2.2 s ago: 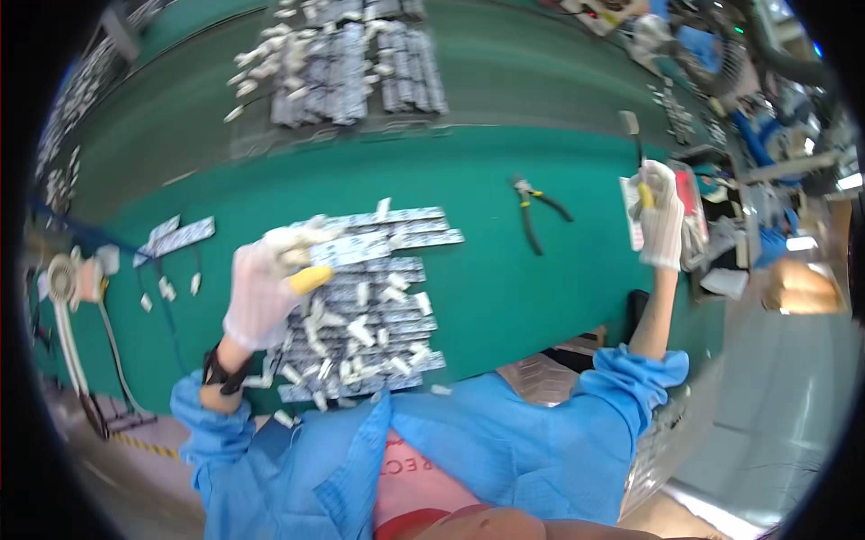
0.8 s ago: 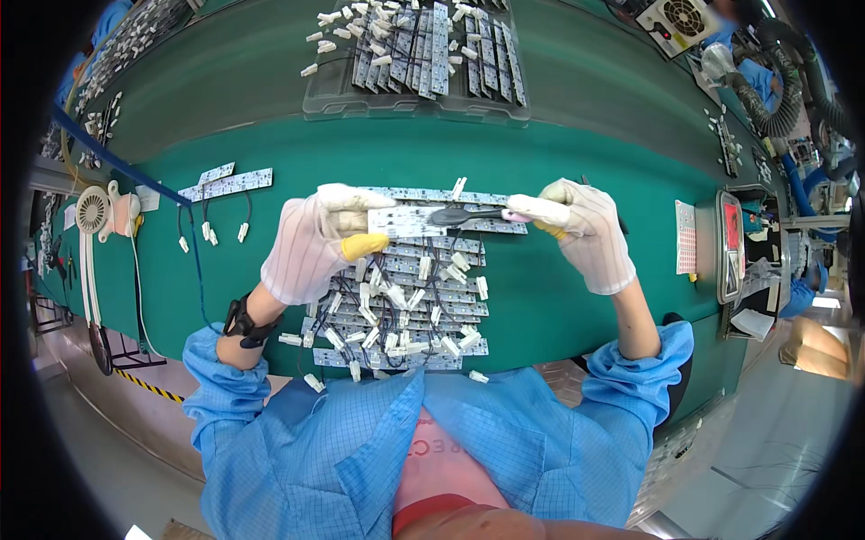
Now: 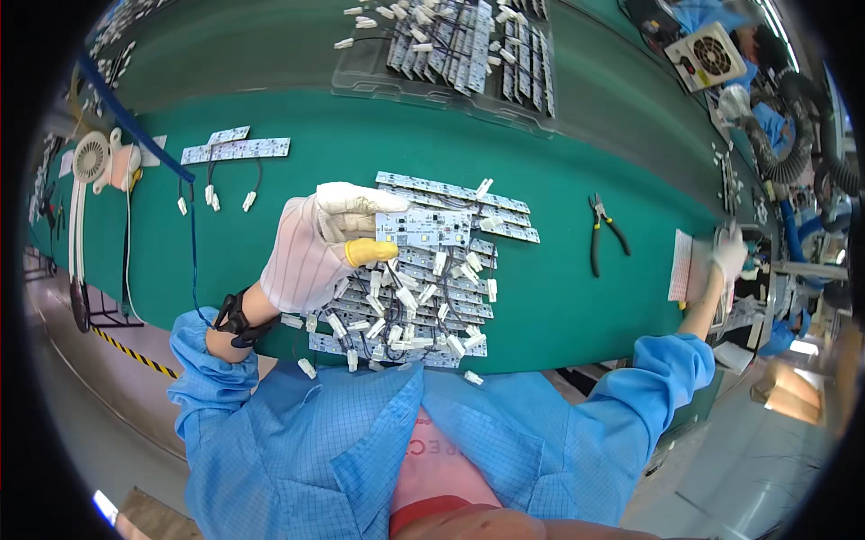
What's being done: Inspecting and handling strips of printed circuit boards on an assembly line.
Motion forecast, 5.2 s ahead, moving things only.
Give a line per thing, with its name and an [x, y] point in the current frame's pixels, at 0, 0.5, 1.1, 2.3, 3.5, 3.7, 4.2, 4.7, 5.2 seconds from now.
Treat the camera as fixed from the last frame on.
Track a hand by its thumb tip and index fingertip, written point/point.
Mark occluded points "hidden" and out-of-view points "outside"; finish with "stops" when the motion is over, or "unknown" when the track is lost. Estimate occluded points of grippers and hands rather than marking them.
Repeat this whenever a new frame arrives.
short white circuit board: [423, 228] [427, 237] [421, 227] [414, 239] [271, 132] stops
long LED circuit board strip: [453, 190] [453, 190] [453, 190] [453, 190] [446, 225] [462, 218] [453, 225] [431, 224] [404, 219]
left hand: [391, 251]/[394, 211] [393, 259]/[403, 207] [380, 254]/[384, 193] [356, 249]/[365, 229] [350, 238]/[353, 204] [346, 263]/[347, 195] [327, 270]/[326, 206] [309, 239]/[308, 182] [294, 201]/[291, 169]
right hand: [720, 232]/[726, 216] [558, 250]/[606, 151] [450, 261]/[482, 205] [460, 231]/[461, 240] [530, 251]/[541, 208] [562, 222]/[553, 198] [576, 234]/[558, 204] [566, 249]/[553, 215] [579, 287]/[529, 218]

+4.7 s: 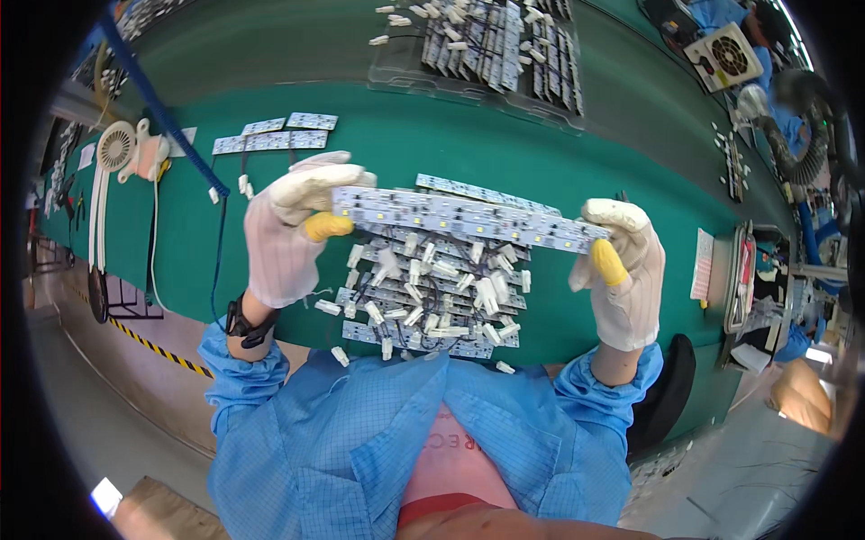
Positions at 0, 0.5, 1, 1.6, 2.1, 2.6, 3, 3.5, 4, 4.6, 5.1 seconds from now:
long LED circuit board strip: [466, 217] [471, 213] [466, 211] [449, 201] [447, 203] [445, 202] [464, 197] [452, 197] [441, 191] [293, 114] [293, 114]
long LED circuit board strip: [487, 194] [487, 194] [487, 194] hidden hidden hidden hidden hidden hidden [510, 199] [488, 222]
left hand: [355, 223]/[354, 168] [338, 186]/[334, 156] [344, 222]/[336, 162] [341, 185]/[332, 143] [359, 225]/[351, 169] [332, 172]/[331, 134] [351, 206]/[366, 185] [334, 171]/[353, 147] [337, 176]/[361, 151] [270, 109]/[271, 82] [375, 205]/[377, 181]
right hand: [605, 239]/[590, 209] [620, 272]/[569, 210] [604, 244]/[579, 194] [582, 244]/[570, 197] [597, 220]/[573, 181] [572, 269]/[551, 202] [582, 194]/[555, 186] [588, 228]/[545, 213] [560, 229]/[546, 189] [603, 211]/[597, 195] [534, 277]/[529, 235]

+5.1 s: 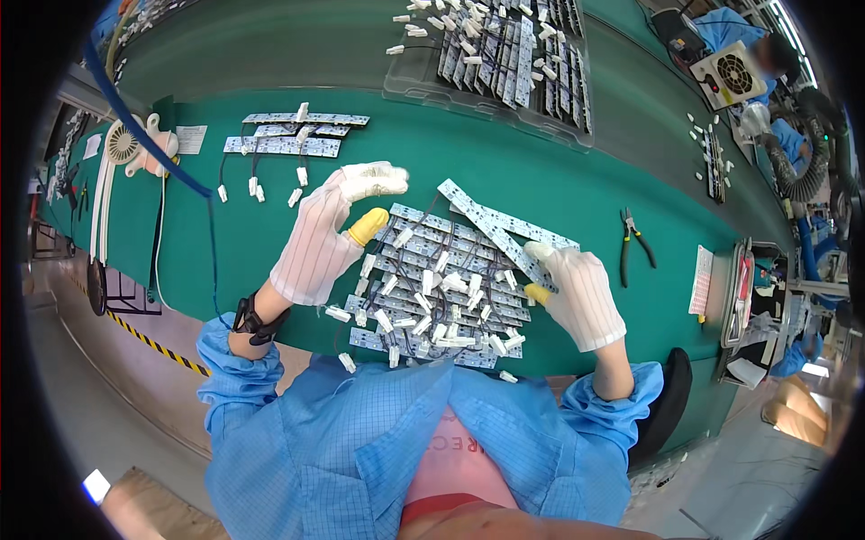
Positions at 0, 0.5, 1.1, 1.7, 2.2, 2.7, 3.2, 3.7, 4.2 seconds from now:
long LED circuit board strip: [496, 235] [485, 244] [487, 236] [472, 235] [472, 231] [476, 234] [461, 213] [464, 217] [457, 215]
left hand: [390, 215]/[392, 191] [404, 264]/[402, 193] [401, 265]/[396, 203] [357, 227]/[360, 172] [355, 221]/[350, 161] [392, 279]/[393, 201] [368, 214]/[363, 164] [370, 218]/[373, 162] [349, 189]/[345, 143]
right hand: [539, 291]/[537, 249] [583, 280]/[567, 220] [631, 266]/[596, 218] [607, 270]/[579, 226] [601, 271]/[578, 225] [616, 256]/[577, 203] [586, 244]/[572, 209] [605, 241]/[580, 208] [581, 253]/[559, 212]

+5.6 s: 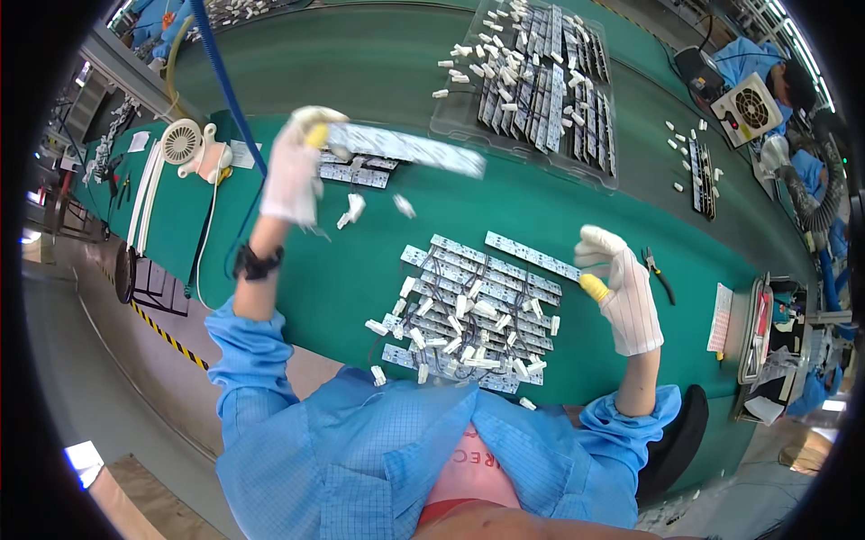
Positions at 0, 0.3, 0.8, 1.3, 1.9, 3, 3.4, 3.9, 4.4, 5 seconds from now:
long LED circuit board strip: [403, 147] [359, 138] stops
long LED circuit board strip: [538, 258] [541, 258] [513, 266] [508, 257] [499, 262] [498, 249] [492, 247] [496, 251] [498, 242] [487, 242]
left hand: [325, 130]/[338, 120] [304, 125]/[315, 108] [449, 292]/[447, 232] [440, 275]/[434, 229] [399, 262]/[403, 215] [412, 258]/[415, 212] [429, 276]/[423, 214] [390, 206]/[401, 176] [394, 221]/[393, 183] [419, 263]/[420, 214]
right hand: [570, 285]/[585, 235] [583, 287]/[589, 264] [606, 277]/[611, 226] [640, 278]/[612, 243] [614, 281]/[599, 253] [629, 295]/[602, 236] [618, 264]/[595, 234] [623, 325]/[578, 253] [609, 281]/[590, 242] [616, 259]/[587, 224]

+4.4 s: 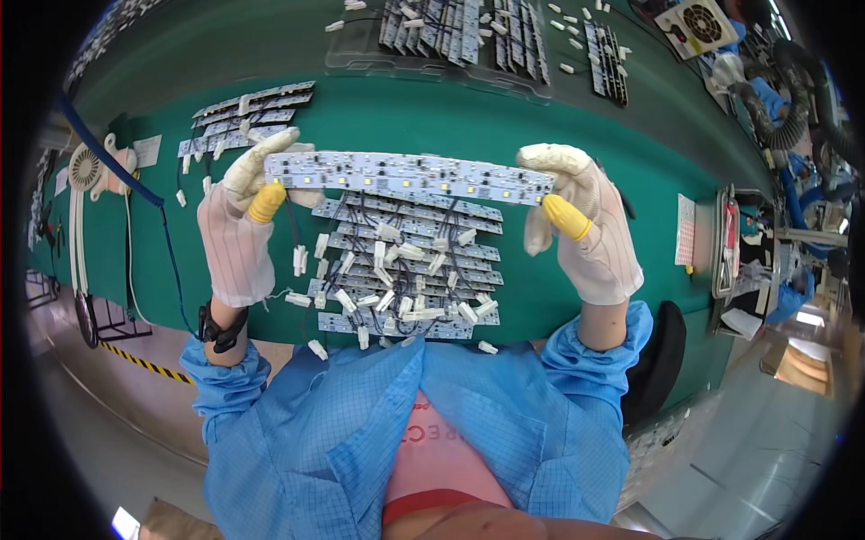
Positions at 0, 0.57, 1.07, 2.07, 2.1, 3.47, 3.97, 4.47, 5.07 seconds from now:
long LED circuit board strip: [408, 174] [403, 176] [417, 177] [350, 119] [320, 83] hidden hidden hidden hidden
bunch of circuit board strips: [607, 62] [607, 62] [607, 62] [607, 62] [607, 62] [611, 54] [443, 146] [436, 156] [436, 156]
long LED circuit board strip: hidden hidden hidden hidden hidden hidden hidden [460, 112] [437, 162]
left hand: [285, 177]/[283, 133] [312, 221]/[314, 161] [294, 181]/[302, 154] [246, 107]/[264, 88] [232, 87]/[245, 70] [300, 150]/[308, 114] [382, 182]/[388, 160] [300, 117]/[293, 86] [332, 170]/[355, 150]
right hand: [558, 204]/[528, 159] [563, 176]/[523, 139] [571, 201]/[532, 191] [508, 200]/[506, 152] [502, 198]/[504, 148] [604, 76]/[604, 65] [496, 189]/[475, 131] [535, 129]/[526, 120] [536, 166]/[538, 120]

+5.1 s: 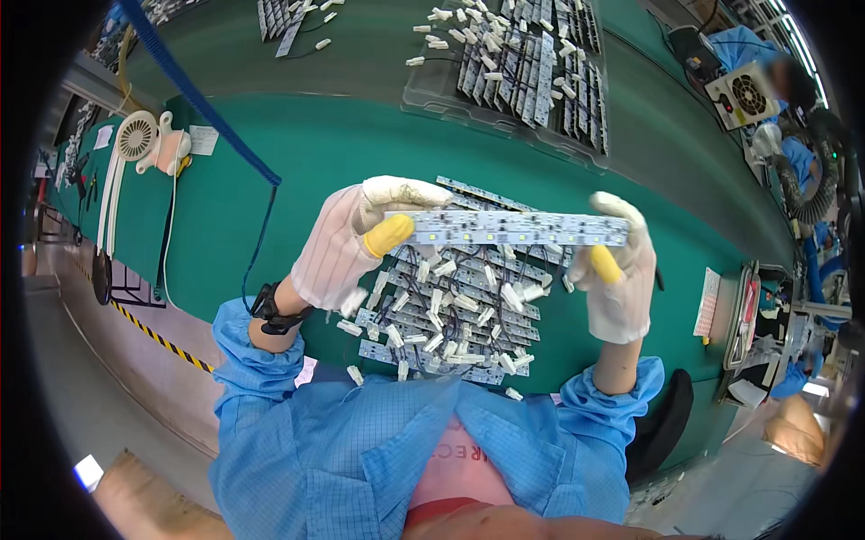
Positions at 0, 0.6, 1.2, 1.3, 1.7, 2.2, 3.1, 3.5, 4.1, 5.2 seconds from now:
long LED circuit board strip: [507, 228] [507, 235] [502, 233] [501, 232] [503, 234] [514, 235] [495, 230] [490, 213] [494, 215] [487, 221]
left hand: [413, 221]/[433, 202] [421, 268]/[426, 203] [418, 266]/[420, 198] [410, 261]/[414, 192] [407, 234]/[406, 179] [382, 207]/[386, 154] [418, 248]/[416, 181] [401, 189]/[399, 143] [399, 193]/[402, 148] [386, 252]/[415, 165]
right hand: [592, 244]/[597, 197] [618, 239]/[604, 217] [628, 250]/[616, 221] [624, 245]/[610, 225] [617, 258]/[610, 228] [618, 274]/[602, 233] [617, 250]/[603, 215] [600, 260]/[595, 226] [618, 262]/[601, 221] [626, 263]/[591, 204]

